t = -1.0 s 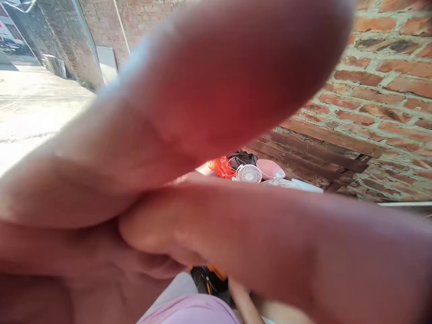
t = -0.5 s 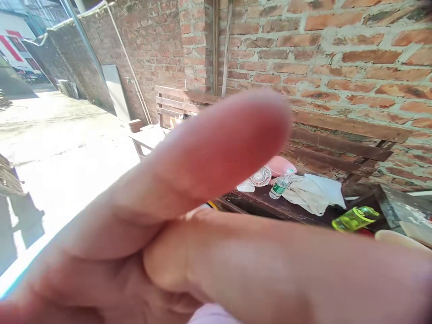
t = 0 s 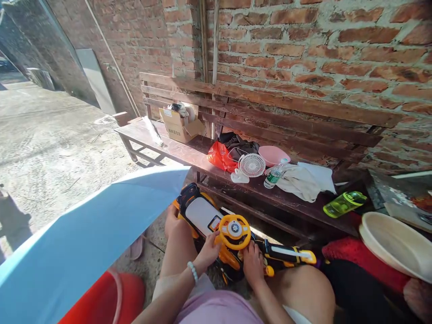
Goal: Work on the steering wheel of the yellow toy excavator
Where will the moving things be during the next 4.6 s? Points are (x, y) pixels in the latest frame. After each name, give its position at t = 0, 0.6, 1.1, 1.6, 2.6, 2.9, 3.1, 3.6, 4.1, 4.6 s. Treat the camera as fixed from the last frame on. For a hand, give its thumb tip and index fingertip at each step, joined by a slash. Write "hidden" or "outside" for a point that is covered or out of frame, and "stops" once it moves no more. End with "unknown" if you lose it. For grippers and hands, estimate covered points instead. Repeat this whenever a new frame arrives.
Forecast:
small yellow and red rag: hidden (227, 227) (230, 219) (226, 239) (234, 239) (239, 223) (221, 222) (238, 219) (237, 240) (264, 240)
right hand: (248, 255)/(244, 245) (234, 235)/(229, 222) (235, 222)/(231, 219) (232, 248)/(224, 240) (239, 248)/(232, 243) (244, 232)/(238, 225) (228, 227)/(220, 221) (240, 231)/(237, 224) (236, 255)/(234, 245) (267, 240)/(260, 235)

